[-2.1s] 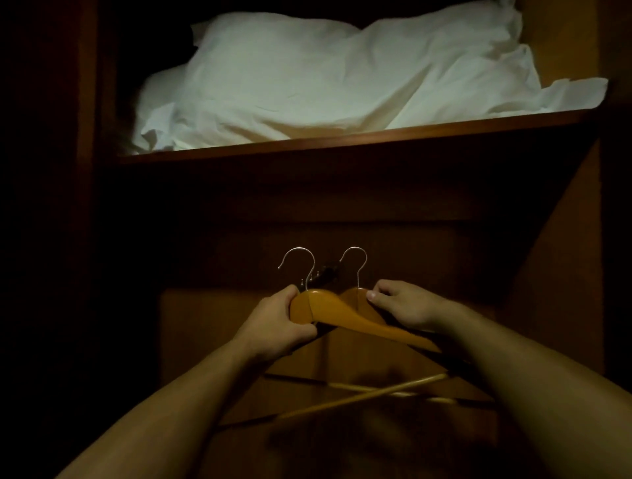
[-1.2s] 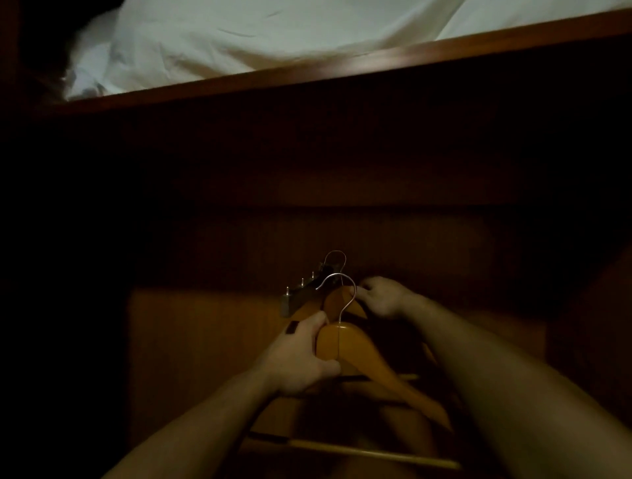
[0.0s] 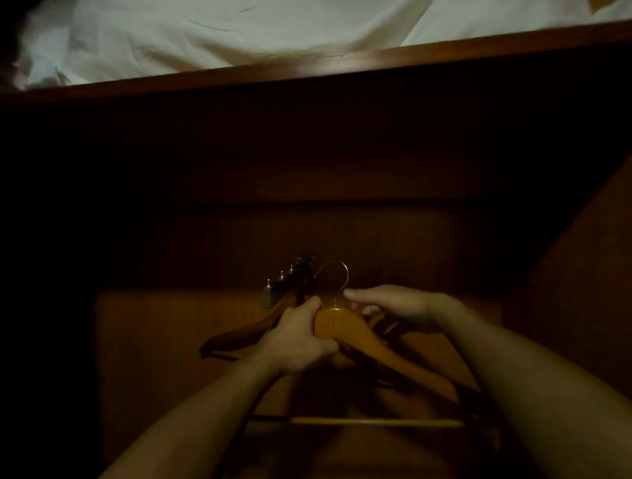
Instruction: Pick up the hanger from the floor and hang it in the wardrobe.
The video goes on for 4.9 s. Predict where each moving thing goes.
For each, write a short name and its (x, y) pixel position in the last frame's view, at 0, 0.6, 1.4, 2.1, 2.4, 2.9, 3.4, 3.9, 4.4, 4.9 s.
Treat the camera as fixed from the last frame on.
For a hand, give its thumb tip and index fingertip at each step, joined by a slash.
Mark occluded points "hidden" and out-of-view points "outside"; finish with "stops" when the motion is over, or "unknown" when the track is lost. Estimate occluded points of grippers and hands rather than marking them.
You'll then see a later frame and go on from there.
wooden hanger with metal hook: (338, 332) (328, 304) (307, 307) (304, 315) (303, 317) (298, 319) (305, 322) (305, 322) hidden hidden
left hand: (341, 348)/(330, 323) (315, 312)/(301, 299) (287, 319)/(279, 315) (284, 325)/(275, 307) (278, 324)/(274, 315) (247, 340)/(244, 331) (197, 376)/(183, 354) outside unknown
right hand: (345, 290)/(345, 311) (345, 308)/(340, 307) (320, 312)/(318, 312) (311, 324)/(331, 326) (314, 328)/(330, 325) (320, 349)/(329, 326) (249, 389)/(263, 356) outside unknown

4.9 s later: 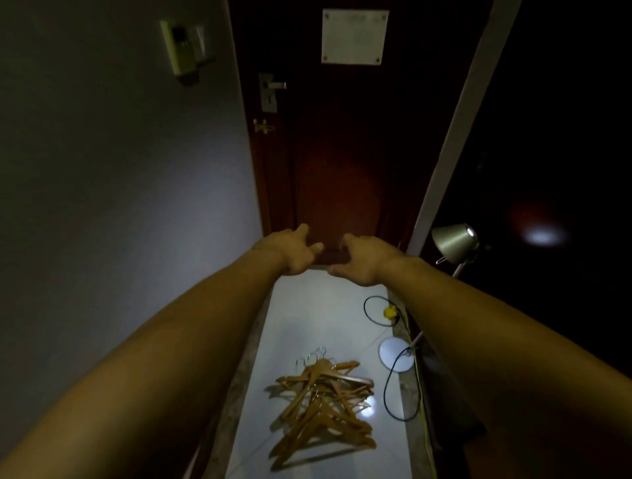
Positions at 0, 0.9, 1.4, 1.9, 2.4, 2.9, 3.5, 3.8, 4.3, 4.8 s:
wooden hanger with metal hook: (322, 423) (322, 423) (322, 423) (322, 423) (322, 423) (316, 424) (319, 425) (321, 422) (321, 398) (325, 362)
wooden hanger with metal hook: (319, 408) (319, 408) (319, 408) (319, 408) (319, 408) (318, 411) (322, 410) (325, 405) (327, 380) (337, 347)
left hand: (320, 243)/(306, 228) (317, 324)/(309, 320) (312, 366)/(307, 364) (312, 399)/(307, 396) (313, 414)/(309, 407) (318, 430)/(311, 400) (319, 433)/(312, 401) (322, 427)/(318, 394) (320, 402)/(319, 368) (321, 360)/(324, 337)
right hand: (328, 267)/(343, 247) (337, 340)/(347, 333) (336, 390)/(341, 387) (330, 411)/(336, 405) (325, 419)/(331, 405) (321, 432)/(329, 404) (320, 431)/(328, 400) (317, 422)/(332, 396) (320, 390)/(332, 375) (339, 344)/(343, 355)

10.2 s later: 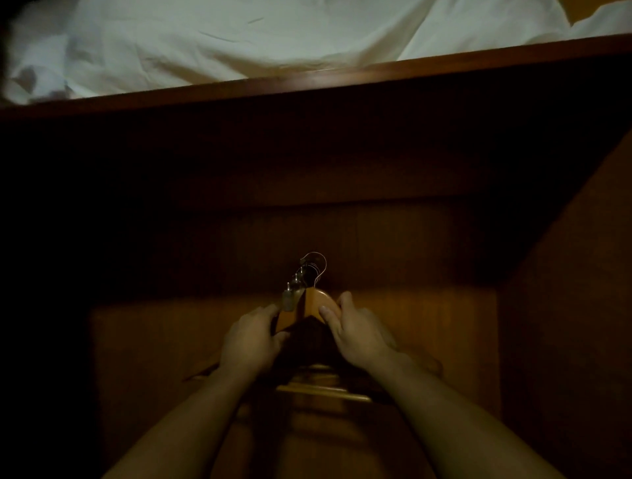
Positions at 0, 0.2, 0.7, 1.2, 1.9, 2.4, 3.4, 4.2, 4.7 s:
wooden hanger with metal hook: (312, 310) (306, 315) (304, 325) (301, 333) (296, 351) hidden hidden hidden hidden
left hand: (288, 331)/(284, 310) (287, 336)/(282, 312) (285, 345)/(272, 322) (262, 367)/(239, 335) outside unknown
right hand: (322, 306)/(334, 308) (318, 309)/(331, 309) (314, 321)/(332, 319) (322, 335)/(345, 335) outside unknown

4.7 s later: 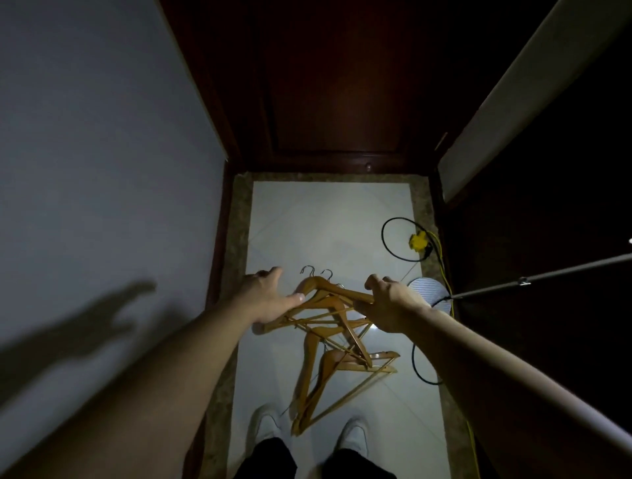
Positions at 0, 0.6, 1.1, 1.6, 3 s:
thick wide-shouldered wooden hanger: (316, 284) (316, 284) (317, 286) (317, 285) (331, 291)
left hand: (304, 293)/(283, 264) (307, 305)/(295, 291) (314, 304)/(302, 291) (301, 310)/(297, 298) (305, 309)/(301, 310)
right hand: (354, 299)/(368, 286) (341, 305)/(351, 298) (338, 303)/(347, 296) (346, 303)/(354, 292) (336, 308)/(342, 307)

